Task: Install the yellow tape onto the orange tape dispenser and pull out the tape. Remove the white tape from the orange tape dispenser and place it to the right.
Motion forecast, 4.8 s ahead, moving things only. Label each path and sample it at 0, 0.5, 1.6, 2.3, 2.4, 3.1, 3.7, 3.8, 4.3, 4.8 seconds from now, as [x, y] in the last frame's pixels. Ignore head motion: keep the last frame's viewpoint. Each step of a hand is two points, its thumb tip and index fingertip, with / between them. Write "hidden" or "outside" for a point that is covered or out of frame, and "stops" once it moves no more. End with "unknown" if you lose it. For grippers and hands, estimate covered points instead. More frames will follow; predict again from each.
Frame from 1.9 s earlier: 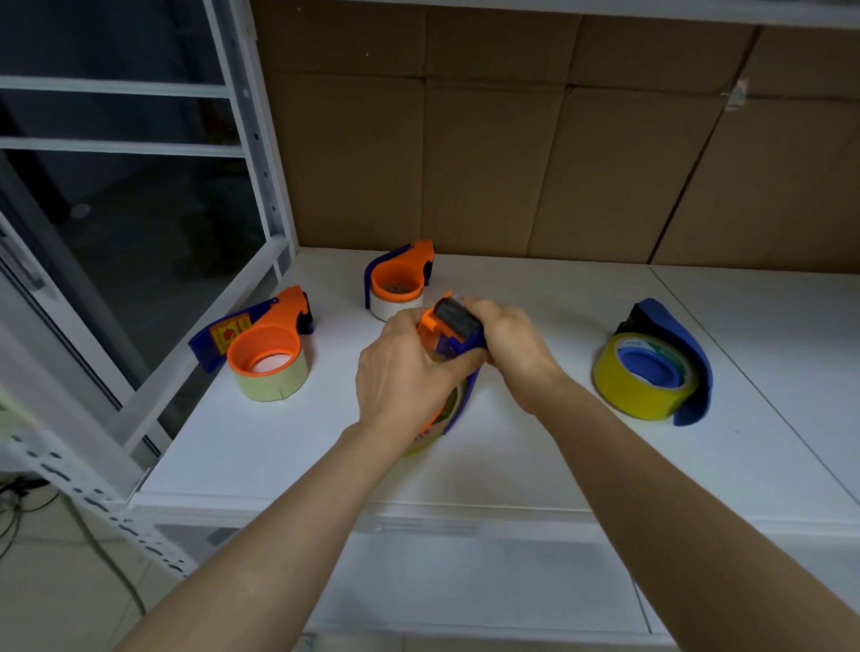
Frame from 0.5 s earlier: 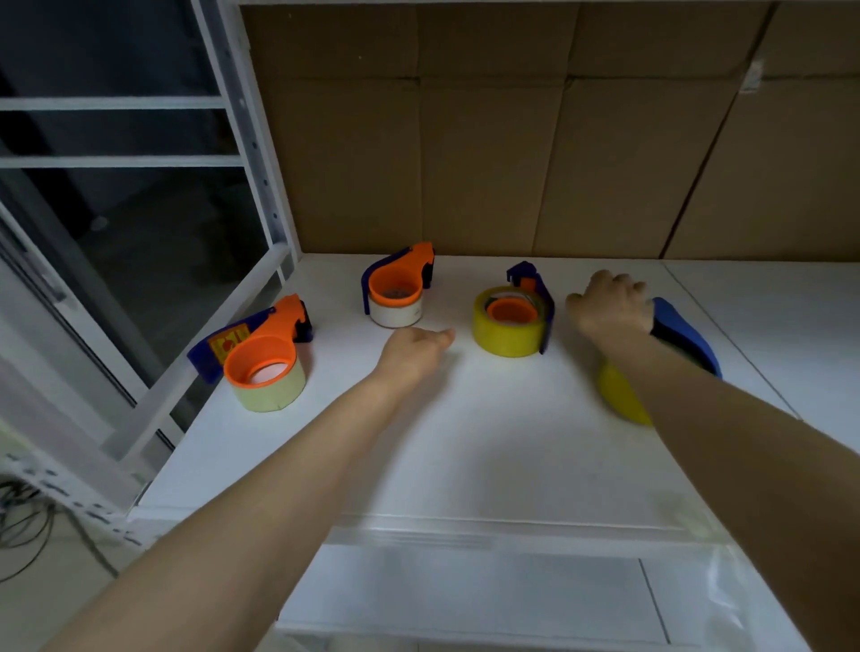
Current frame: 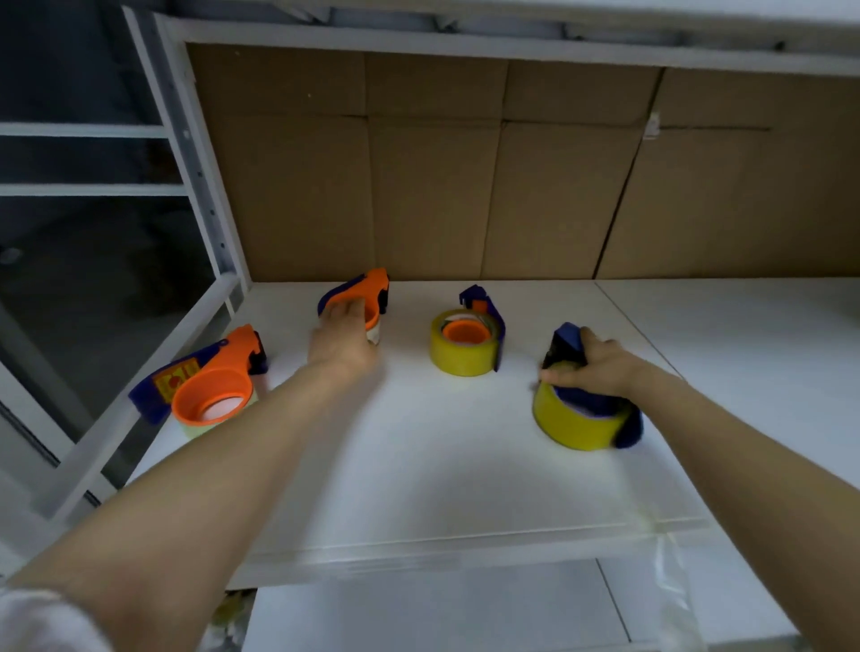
blue dispenser with yellow tape: [586, 401] [480, 402] [491, 397] stops
orange and navy tape dispenser: [357, 296] [353, 308] [348, 321] hidden hidden hidden hidden hidden hidden [378, 343]
white tape roll: [371, 331] [370, 345] [500, 303] outside outside outside outside outside outside hidden
left hand: [367, 337]/[361, 301] [370, 336]/[379, 340] [357, 360]/[356, 349] outside outside outside outside outside outside outside
right hand: [537, 371]/[579, 339] [489, 364]/[527, 318] [522, 288]/[504, 287] outside outside outside outside outside outside outside

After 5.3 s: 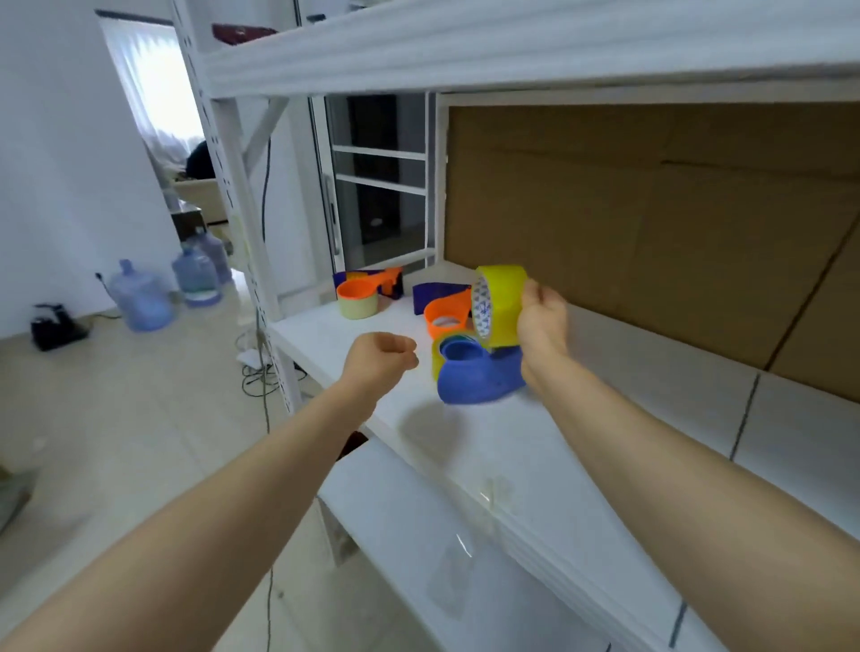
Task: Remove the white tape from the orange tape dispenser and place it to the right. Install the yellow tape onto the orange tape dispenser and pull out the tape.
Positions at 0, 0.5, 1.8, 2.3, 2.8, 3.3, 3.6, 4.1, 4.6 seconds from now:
orange and navy tape dispenser: [445, 307] [447, 306] [418, 304] [392, 299] [390, 309] stops
yellow tape roll: [499, 305] [484, 263] [412, 295] [393, 302] [383, 309] [382, 310] [381, 310] [383, 309] [388, 312]
left hand: [416, 358]/[416, 346] [435, 324]/[451, 309] [389, 307]/[412, 288] [358, 307]/[400, 296] [374, 321]/[396, 305] [378, 305]/[383, 301] [379, 299]/[388, 301] [380, 297]/[393, 302] [382, 322]/[391, 306]
right hand: [534, 279]/[517, 278] [506, 241]/[497, 243] [408, 300]/[414, 284] [392, 310]/[403, 293] [375, 304]/[394, 281] [373, 314]/[396, 289] [372, 310]/[393, 288] [386, 288]/[394, 292] [399, 277]/[409, 282]

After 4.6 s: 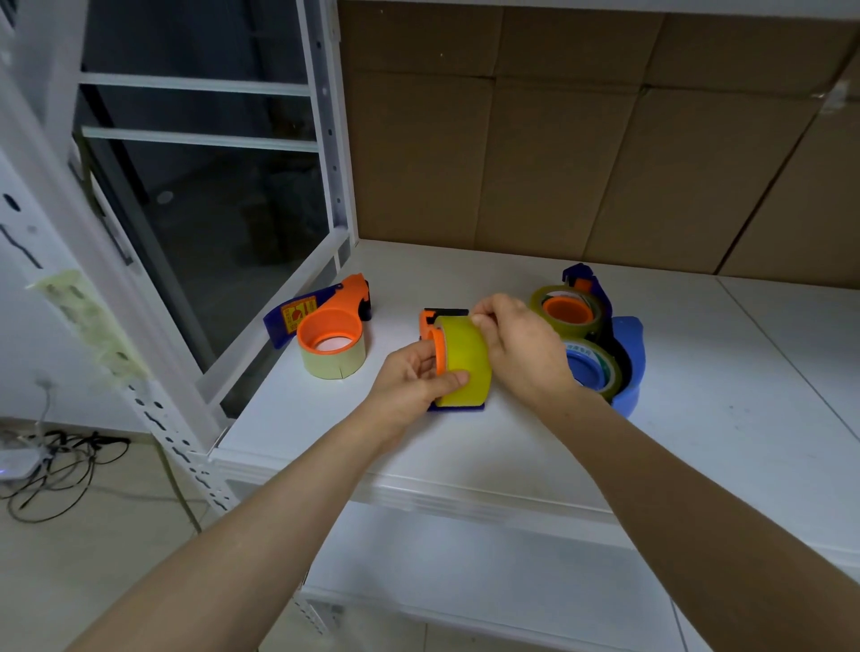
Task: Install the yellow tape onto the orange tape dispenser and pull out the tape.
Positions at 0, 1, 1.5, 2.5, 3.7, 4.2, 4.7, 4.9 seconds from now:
orange and navy tape dispenser: [437, 351] [433, 353] [431, 355] [460, 356] [465, 342] [453, 386] [467, 395] [461, 392]
yellow tape roll: [462, 360] [462, 360] [466, 361] [500, 348] [486, 361] [466, 379] [450, 375] [436, 382]
left hand: [466, 381]/[468, 350] [464, 371]/[467, 346] [475, 382]/[452, 336] [468, 317]/[481, 323] [523, 413]/[505, 327] [495, 414]/[472, 361] [471, 403]/[455, 368] [446, 357]/[435, 364]
right hand: [478, 306]/[477, 305] [479, 292]/[479, 289] [482, 298]/[484, 302] [518, 335]/[498, 261] [501, 305]/[496, 304] [490, 330]/[489, 327] [505, 322]/[498, 328] [522, 313]/[516, 315]

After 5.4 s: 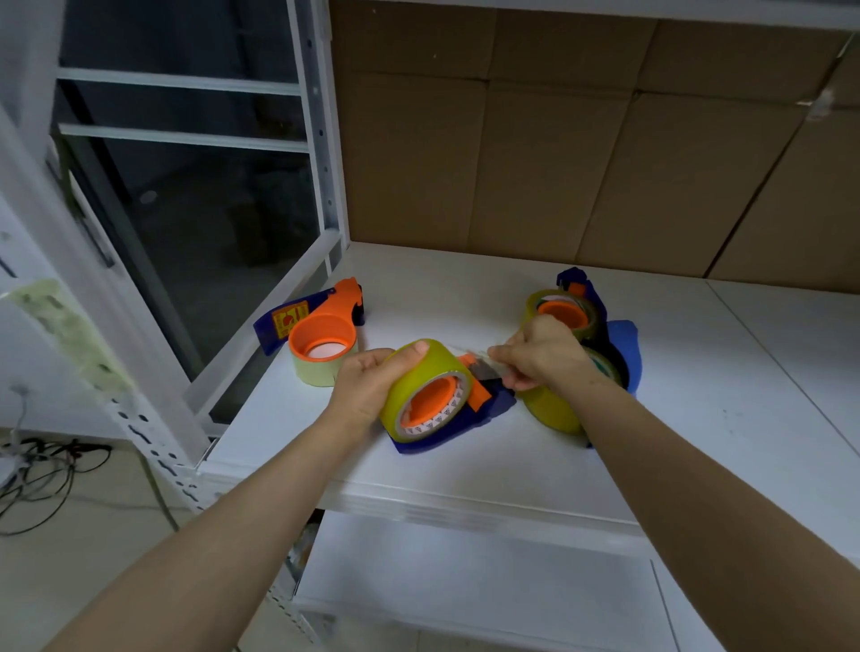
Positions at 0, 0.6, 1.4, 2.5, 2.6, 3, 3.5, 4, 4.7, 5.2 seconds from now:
orange and navy tape dispenser: [457, 401] [430, 374] [444, 367] [449, 367] [451, 369] [454, 371] [450, 360] [445, 358] [446, 350] [436, 347]
yellow tape roll: [426, 394] [391, 394] [410, 412] [412, 409] [414, 410] [418, 412] [415, 408] [415, 418] stops
left hand: [424, 344]/[418, 370] [395, 336]/[390, 336] [451, 328]/[428, 305] [434, 332]/[430, 319] [437, 337]/[432, 323] [443, 345]/[450, 335] [459, 378]/[431, 314] [490, 351]/[440, 309] [483, 350]/[435, 304] [470, 351]/[423, 306]
right hand: [489, 349]/[502, 365] [455, 303]/[466, 311] [452, 299]/[463, 304] [458, 297]/[472, 310] [458, 298]/[471, 310] [469, 305]/[478, 316] [469, 287]/[478, 296] [470, 278]/[478, 287] [489, 249]/[496, 269] [477, 279]/[480, 292]

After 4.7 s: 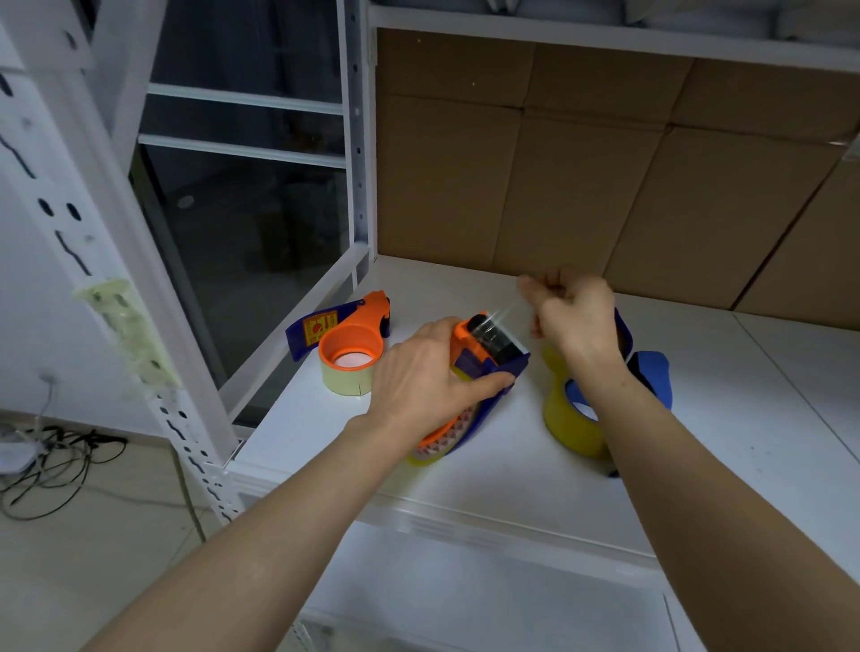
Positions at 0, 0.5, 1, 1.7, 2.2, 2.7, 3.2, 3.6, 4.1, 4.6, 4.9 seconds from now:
orange and navy tape dispenser: [476, 367] [467, 364] [462, 367] [460, 363] [460, 365] [466, 368] [461, 378] [464, 372] [473, 369] [466, 323] [492, 291]
yellow tape roll: [442, 430] [436, 429] [435, 431] [433, 424] [438, 429] [441, 427] [435, 419] [436, 415] [450, 400] [459, 355] [484, 317]
beige tape roll: [349, 376] [349, 376] [349, 376] [349, 376] [349, 376] [349, 376] [349, 376] [349, 376] [349, 376] [349, 376] [370, 377]
left hand: [513, 370]/[467, 322] [501, 370]/[455, 323] [496, 371]/[451, 323] [492, 368]/[446, 323] [497, 370]/[448, 326] [504, 367]/[463, 327] [451, 338]/[456, 319] [449, 333]/[460, 314] [465, 409]/[430, 344] [464, 344]/[458, 346] [381, 323]/[383, 308]
right hand: [523, 272]/[530, 291] [508, 300]/[510, 312] [469, 350]/[446, 355] [500, 294]/[479, 312] [476, 303]/[467, 337] [465, 325]/[466, 325] [460, 326]/[466, 324] [466, 305]/[479, 320] [491, 313]/[489, 332] [474, 355]/[489, 333] [511, 312]/[521, 305]

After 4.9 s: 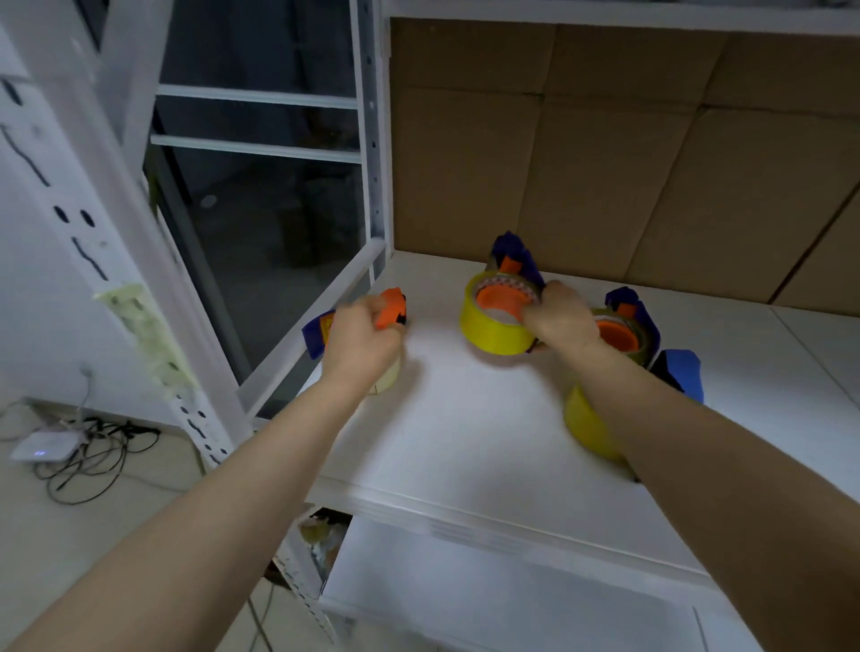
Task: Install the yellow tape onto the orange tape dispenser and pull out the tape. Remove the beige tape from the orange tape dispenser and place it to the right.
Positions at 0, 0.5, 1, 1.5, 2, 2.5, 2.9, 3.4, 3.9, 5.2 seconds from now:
orange and navy tape dispenser: [509, 286] [496, 303] [506, 305] stops
yellow tape roll: [501, 313] [492, 333] [504, 336] stops
orange and navy dispenser with yellow label: [363, 321] [376, 327] [380, 298] [423, 296] [452, 372] stops
beige tape roll: [384, 376] [373, 373] [401, 344] [495, 310] [576, 323] outside outside outside outside hidden
left hand: [395, 321]/[397, 306] [373, 325]/[362, 296] [411, 342]/[402, 347] [413, 280]/[420, 273] [400, 325]/[383, 316] [858, 398]/[848, 345] outside outside outside outside
right hand: [529, 308]/[540, 301] [504, 294]/[517, 280] [421, 321]/[424, 341] [498, 295]/[499, 294] [593, 312]/[595, 305] outside outside outside outside outside

